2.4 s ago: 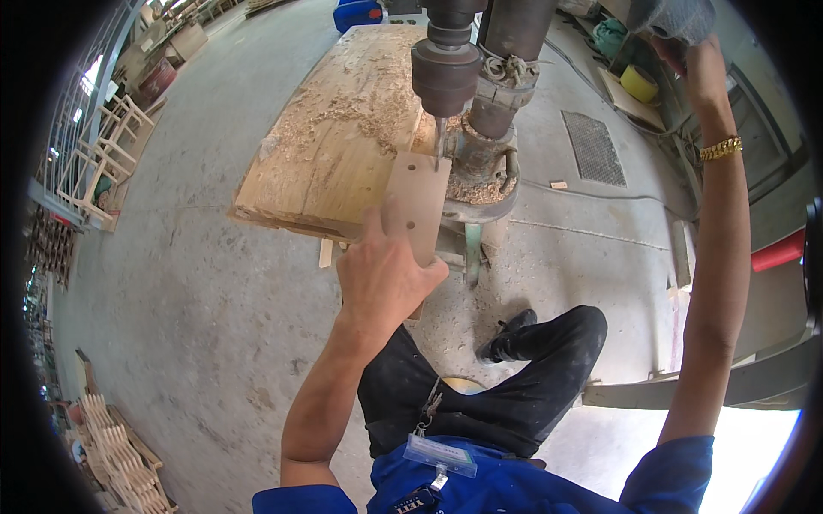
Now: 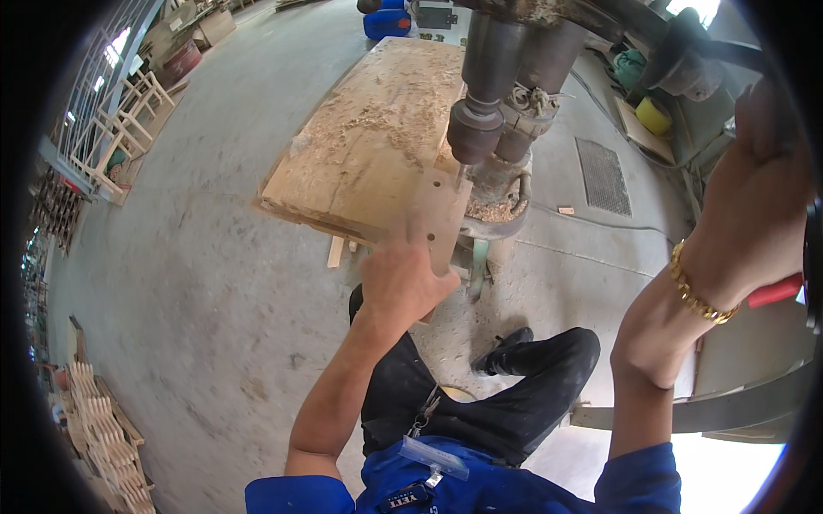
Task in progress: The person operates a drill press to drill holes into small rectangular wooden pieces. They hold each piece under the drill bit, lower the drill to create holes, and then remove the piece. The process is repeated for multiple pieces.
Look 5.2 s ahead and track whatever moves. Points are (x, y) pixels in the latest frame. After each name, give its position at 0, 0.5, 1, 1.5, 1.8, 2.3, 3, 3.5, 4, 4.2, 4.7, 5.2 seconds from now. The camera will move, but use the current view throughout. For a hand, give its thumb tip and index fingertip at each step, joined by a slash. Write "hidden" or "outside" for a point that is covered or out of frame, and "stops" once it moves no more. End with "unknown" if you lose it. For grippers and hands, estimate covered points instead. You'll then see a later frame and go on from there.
small rectangular wooden piece with holes: (431, 238) (427, 240) (425, 236) (425, 236) (423, 238) (422, 235) (421, 235) (415, 209) (367, 176) (351, 164) (298, 157) (332, 171)
metal drill press feed lever: (739, 58) (692, 99) (684, 117) (637, 139) (619, 136) (624, 136) (631, 134) (646, 13) hidden hidden hidden hidden
blue pen: hidden (721, 317) (701, 295) (649, 235) (638, 202) (632, 201) (622, 201) hidden hidden hidden hidden hidden
left hand: (442, 271)/(413, 213) (442, 275)/(414, 215) (442, 273)/(409, 217) (439, 270)/(410, 215) (434, 269)/(403, 214) (426, 264)/(397, 205) (433, 259)/(401, 202) (409, 237)/(395, 165) (349, 204)/(348, 146) (335, 198)/(331, 140) (298, 195)/(285, 132) (325, 201)/(319, 142)

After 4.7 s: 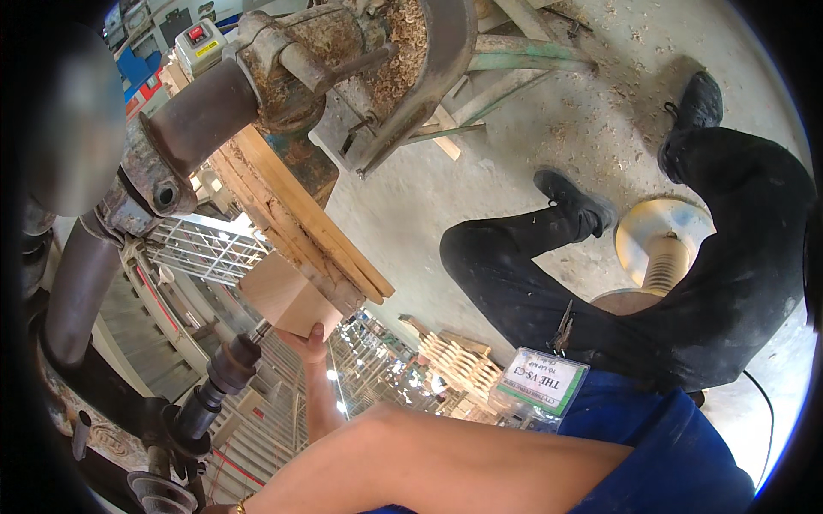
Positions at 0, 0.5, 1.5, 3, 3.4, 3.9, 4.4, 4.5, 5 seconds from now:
small rectangular wooden piece with holes: (292, 298) (304, 272) (299, 261) (335, 311) (298, 262) (377, 308) (359, 295) (354, 290) (352, 287)
metal drill press feed lever: (189, 501) (204, 508) (77, 354) (152, 442) (146, 443) (153, 446) (148, 448) (137, 439) hidden
blue pen: hidden hidden hidden (183, 465) (183, 476) (185, 476) (181, 482) (164, 472) hidden
left hand: (315, 321)/(276, 298) (324, 295)/(282, 273) (320, 276)/(254, 243) (333, 318)/(304, 306) (301, 271)/(269, 254) (398, 323)/(339, 290) (370, 304)/(322, 279) (365, 299)/(318, 274) (373, 300)/(324, 273)
right hand: outside outside (75, 365)/(74, 351) (195, 441)/(151, 412) (193, 445)/(151, 413) (191, 443)/(183, 420) (187, 444)/(182, 419) (175, 436)/(172, 409) (63, 390)/(49, 356)

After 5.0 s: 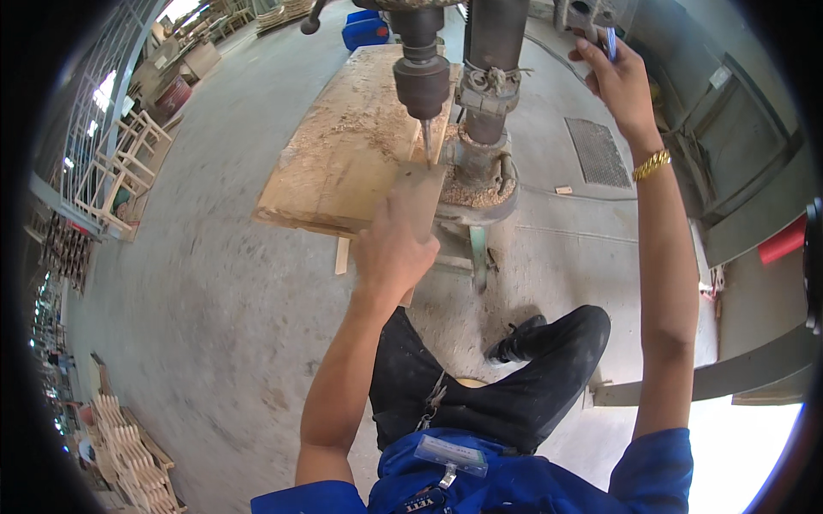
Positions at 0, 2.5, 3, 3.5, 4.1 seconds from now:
metal drill press feed lever: (592, 32) hidden hidden hidden (573, 49)
blue pen: (611, 42) hidden hidden hidden (544, 188)
left hand: (426, 238)/(391, 196) (396, 229)/(368, 231) (395, 233)/(405, 240) (394, 230)/(403, 235) (388, 234)/(401, 242)

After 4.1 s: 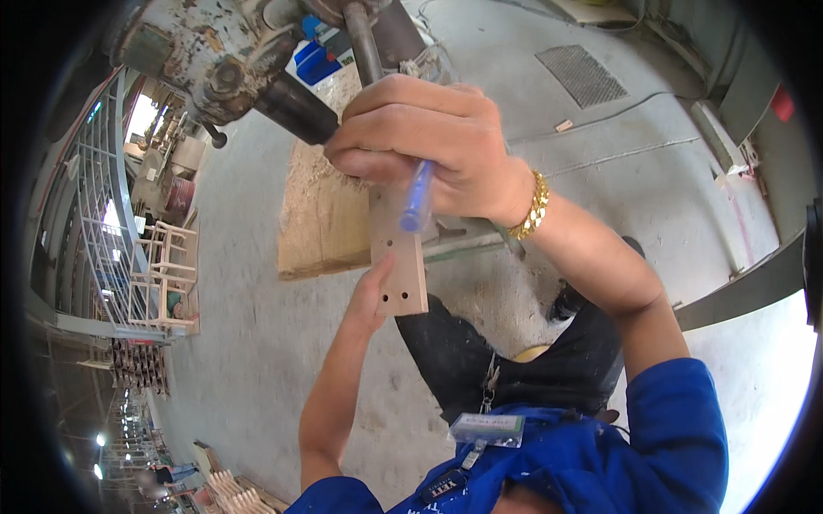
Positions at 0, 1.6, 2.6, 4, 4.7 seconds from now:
small rectangular wooden piece with holes: (397, 244) (401, 229) (354, 201) (355, 198) (364, 201)
metal drill press feed lever: (364, 49) (434, 21) hidden hidden (428, 30)
blue pen: (417, 197) (471, 47) hidden hidden (507, 60)
left hand: (387, 254)/(407, 253) (421, 244)/(374, 214) (351, 227)/(330, 180) (353, 227)/(332, 178) (343, 234)/(332, 184)
right hand: (338, 166)/(338, 145) (445, 60)/(440, 26) unknown

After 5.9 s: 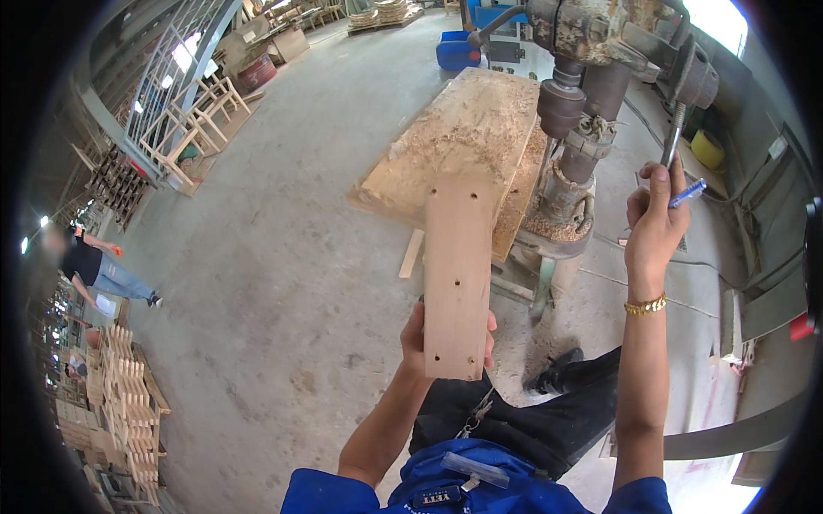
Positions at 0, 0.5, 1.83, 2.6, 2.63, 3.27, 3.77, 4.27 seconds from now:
small rectangular wooden piece with holes: (458, 276) (449, 180) (471, 191) stops
blue pen: (687, 194) (689, 204) (673, 191) (673, 194) (673, 193) (674, 193) (671, 191) hidden
left hand: (409, 301)/(476, 290) (425, 217)/(426, 235) (481, 203)/(504, 173) (477, 200)/(497, 165) (477, 201)/(497, 166) (479, 206)/(497, 166) (485, 205)/(498, 165) (474, 200)/(497, 163)

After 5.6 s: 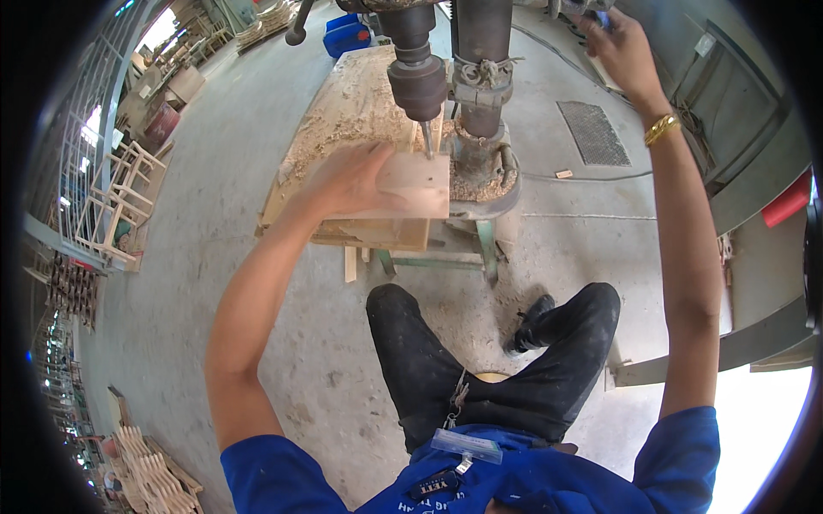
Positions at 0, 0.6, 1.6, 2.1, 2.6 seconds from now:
small rectangular wooden piece with holes: (383, 188) (383, 188) (333, 200) (349, 217) (349, 217)
metal drill press feed lever: (581, 18) (565, 62) (569, 64) (618, 97) (596, 135)
blue pen: (602, 19) (575, 126) (583, 125) (634, 146) (623, 136)
left hand: (405, 208)/(390, 153) (393, 210)/(386, 160) (359, 152)/(359, 149) (285, 148)/(285, 163) (328, 231)/(320, 246)
right hand: (577, 23)/(574, 17) (548, 125)/(579, 49) (549, 115)/(573, 65) (594, 127)/(589, 113) (584, 127)/(589, 155)

